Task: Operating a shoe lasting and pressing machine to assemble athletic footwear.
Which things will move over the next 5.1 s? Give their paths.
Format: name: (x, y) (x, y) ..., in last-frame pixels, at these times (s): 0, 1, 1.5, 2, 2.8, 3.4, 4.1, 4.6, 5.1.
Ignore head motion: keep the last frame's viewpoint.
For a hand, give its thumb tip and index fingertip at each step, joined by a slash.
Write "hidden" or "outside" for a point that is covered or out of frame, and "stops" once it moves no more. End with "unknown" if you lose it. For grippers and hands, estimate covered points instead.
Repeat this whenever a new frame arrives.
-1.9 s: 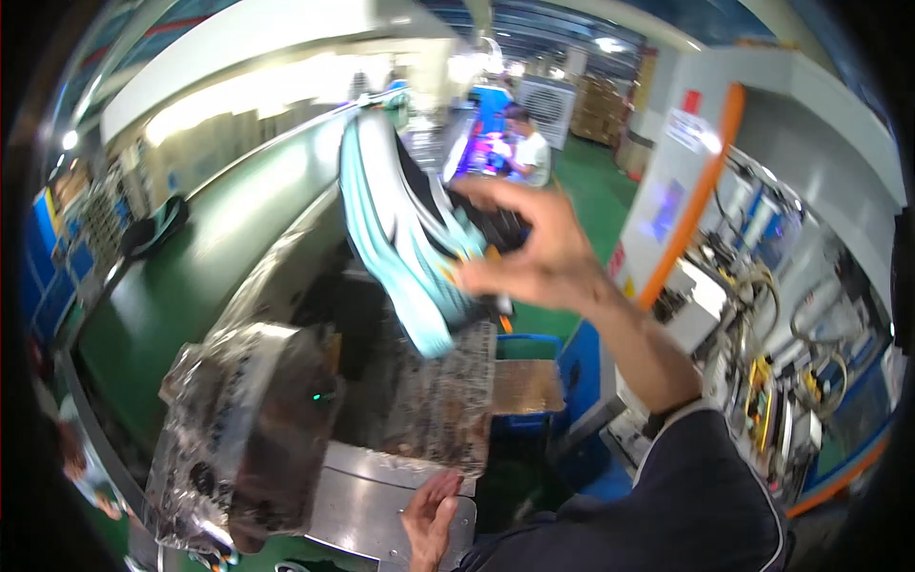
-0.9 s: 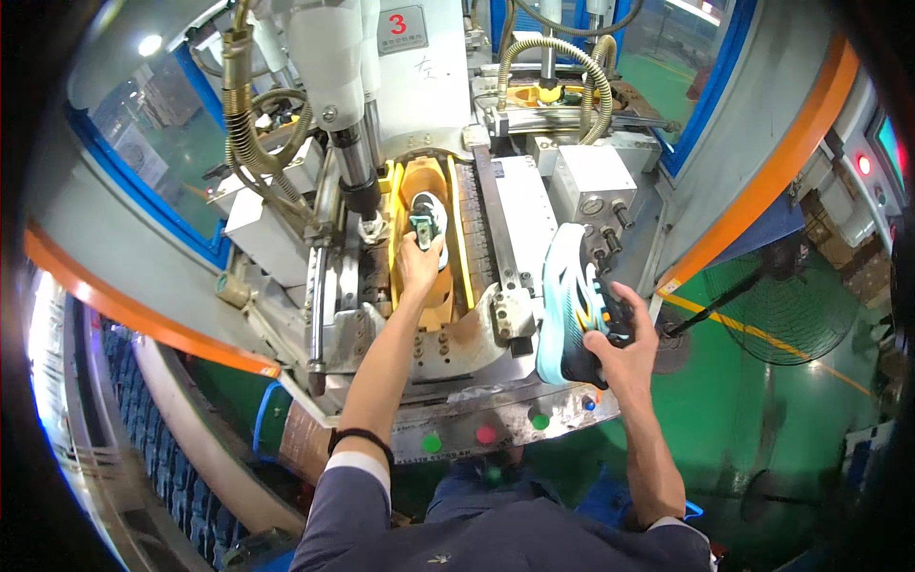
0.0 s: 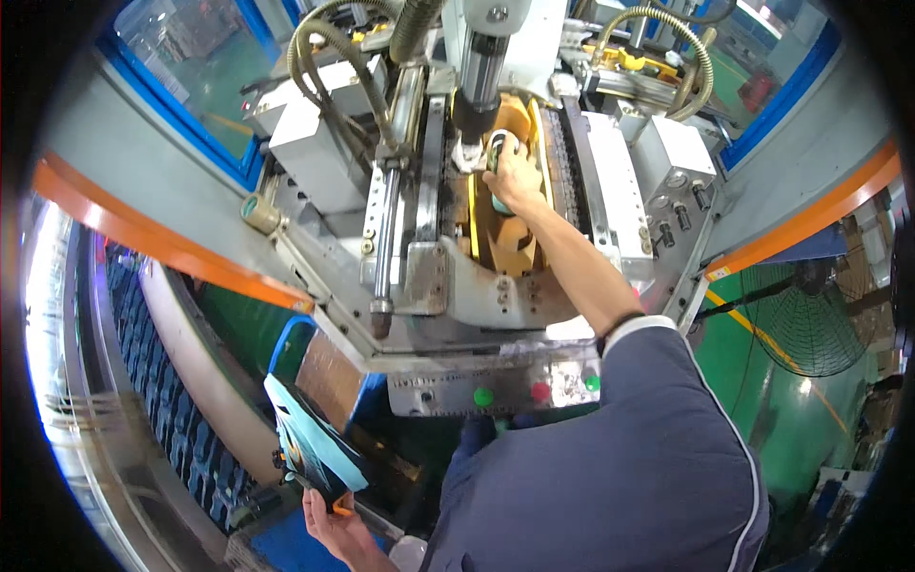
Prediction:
black and teal sneaker: (315, 443) (363, 459) (379, 516) outside outside hidden hidden hidden hidden
black and teal sneaker: hidden hidden hidden hidden hidden hidden hidden (592, 335) (691, 236)
left hand: (312, 491)/(311, 474) (343, 496)/(346, 481) (385, 544)/(386, 529) outside outside (427, 565)/(421, 560) outside (512, 326)/(488, 286) (500, 168)/(481, 162)
right hand: (492, 173)/(511, 143) outside outside (465, 43)/(462, 16) unknown

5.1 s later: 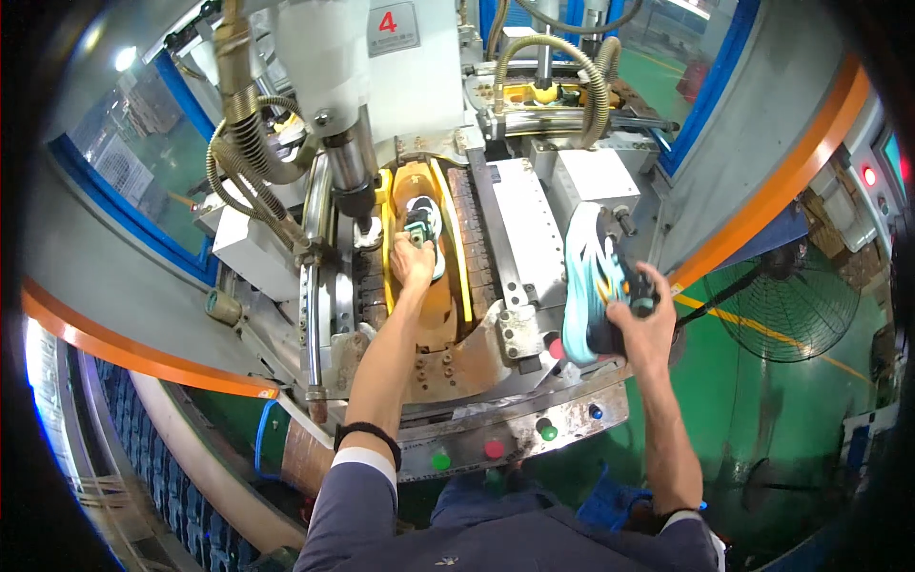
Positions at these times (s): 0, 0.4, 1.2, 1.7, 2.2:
black and teal sneaker: (600, 283) (428, 236) (404, 264) stops
black and teal sneaker: (423, 236) (375, 373) (322, 536) (331, 540) (357, 560)
left hand: (426, 243)/(408, 242) (346, 414)/(352, 397) (315, 564)/(319, 553) (326, 569)/(330, 556) outside
right hand: (614, 308)/(637, 268) (426, 218)/(450, 197) (420, 451)/(408, 439) (340, 63)/(371, 31) (212, 111)/(228, 63)

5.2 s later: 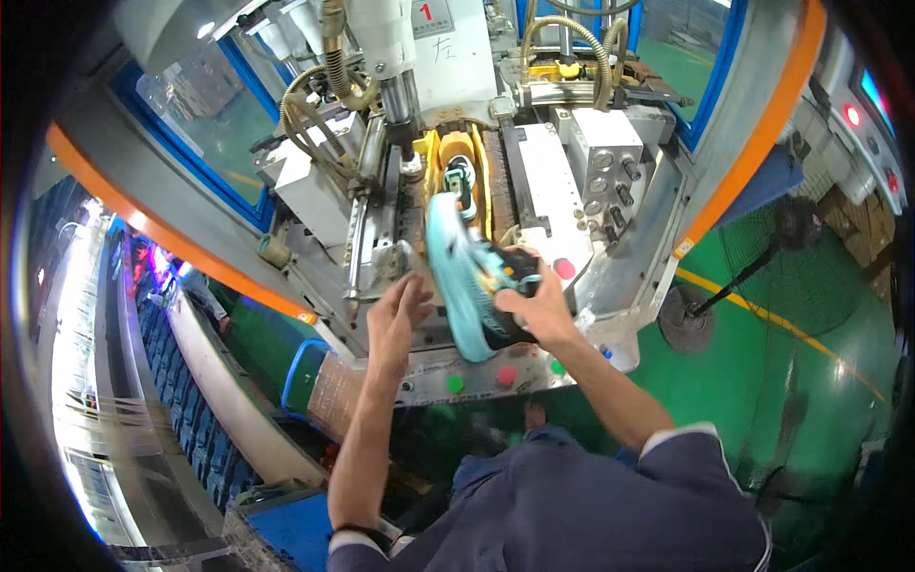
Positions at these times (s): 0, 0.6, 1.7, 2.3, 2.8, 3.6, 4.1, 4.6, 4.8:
black and teal sneaker: (479, 280) (561, 169) (442, 174) (442, 174) (442, 174) hidden hidden hidden hidden
black and teal sneaker: (459, 186) (452, 195) (325, 417) (339, 425) (357, 468) outside outside stops
left hand: (409, 280)/(421, 275) (442, 201)/(437, 206) (309, 449)/(318, 441) (328, 459)/(335, 451) (362, 508)/(363, 497) outside outside outside outside
right hand: (494, 297)/(507, 251) (581, 182)/(601, 160) (432, 380)/(424, 369) (381, 28)/(398, 3) (415, 13)/(415, 14) (129, 483)/(115, 483) unknown

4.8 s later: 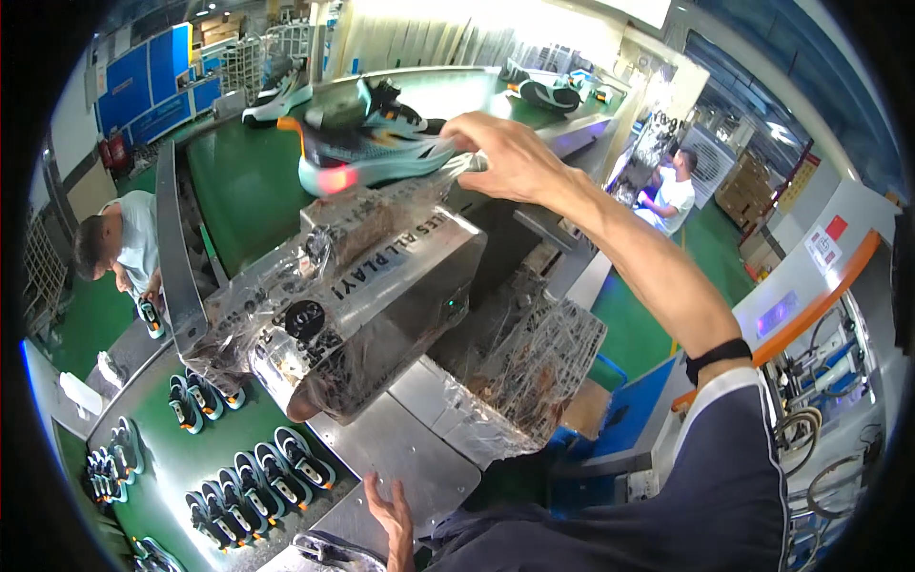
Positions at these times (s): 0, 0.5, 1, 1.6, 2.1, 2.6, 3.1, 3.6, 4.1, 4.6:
black and teal sneaker: (379, 146) (368, 122) (704, 459) outside outside (736, 508) (757, 510) stops
black and teal sneaker: hidden (740, 512) (740, 512) (740, 512) (734, 507) (729, 483) (676, 460) (669, 467) (672, 482) (566, 497)
left hand: (395, 486)/(370, 475) (426, 464)/(420, 453) (647, 425)/(669, 425) (734, 529)/(730, 519) (730, 507)/(729, 500) (716, 471)/(710, 468) (660, 451)/(651, 450) (654, 460)/(644, 457) (655, 478)/(646, 475) (540, 510)/(532, 507)
right hand: (463, 167)/(449, 120) (368, 137)/(379, 86) (694, 452)/(704, 436) outside outside (741, 506)/(745, 511) (668, 509)/(675, 506) (735, 504)/(744, 502) (840, 463)/(848, 468) (786, 505)/(798, 496)

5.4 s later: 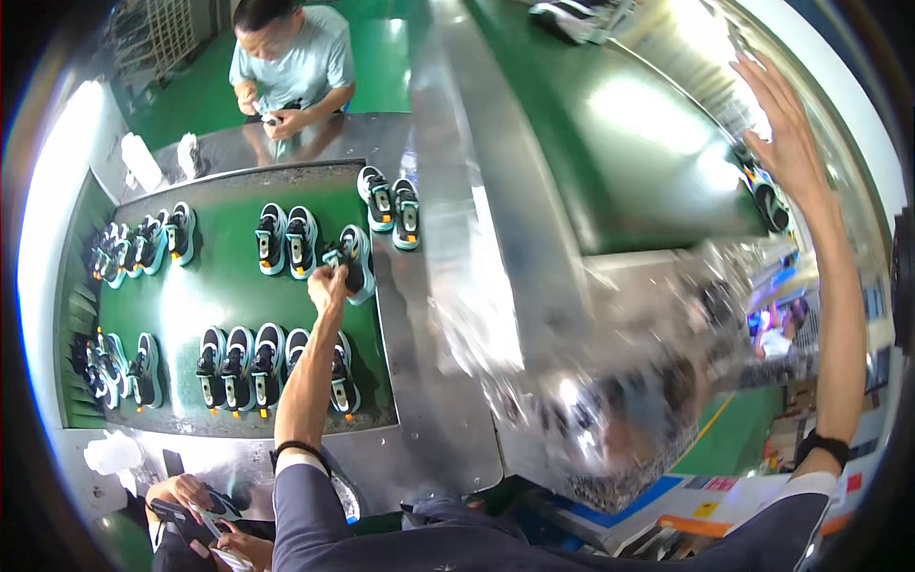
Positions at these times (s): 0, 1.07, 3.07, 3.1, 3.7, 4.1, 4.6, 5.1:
black and teal sneaker: hidden hidden (670, 563) (671, 554) (598, 538) (516, 474) (429, 381) (369, 269)
black and teal sneaker: (340, 375) (374, 366) hidden hidden (377, 339) stops
black and teal sneaker: (765, 200) (860, 226) outside outside outside outside outside hidden
left hand: (343, 269)/(340, 277) (372, 391)/(357, 385) (676, 560)/(672, 555) (677, 552)/(673, 548) (590, 542)/(583, 537) (496, 489)/(492, 481) (412, 384)/(409, 387) (358, 269)/(356, 275)
right hand: (760, 122)/(741, 66) (863, 240)/(878, 220) outside outside (578, 558)/(583, 555) (585, 564)/(589, 562) (597, 558)/(603, 557) (763, 267)/(773, 243)

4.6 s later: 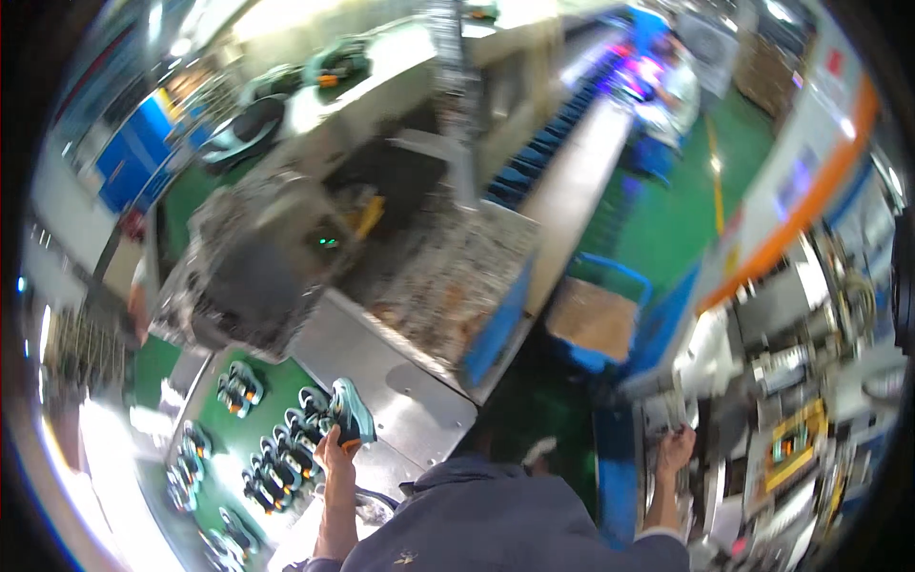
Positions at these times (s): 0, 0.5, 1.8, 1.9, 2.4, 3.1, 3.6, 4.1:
black and teal sneaker: (347, 415) (283, 377) hidden hidden hidden hidden hidden hidden
black and teal sneaker: hidden hidden hidden hidden (814, 525) (808, 480) (802, 440) (745, 463)
black and teal sneaker: (244, 132) (244, 132) (504, 320) (610, 365) (795, 556) hidden (805, 458) (820, 475)
left hand: (334, 425)/(339, 428) (276, 383)/(281, 387) (512, 308)/(562, 332) (565, 336)/(626, 346) (774, 495)/(771, 479) (790, 462)/(787, 461) (747, 431)/(738, 416) (686, 449)/(680, 441)
right hand: (674, 431)/(680, 425) (332, 114)/(323, 88) (561, 295)/(540, 249) (660, 361)/(683, 311) (758, 537)/(767, 534) unknown

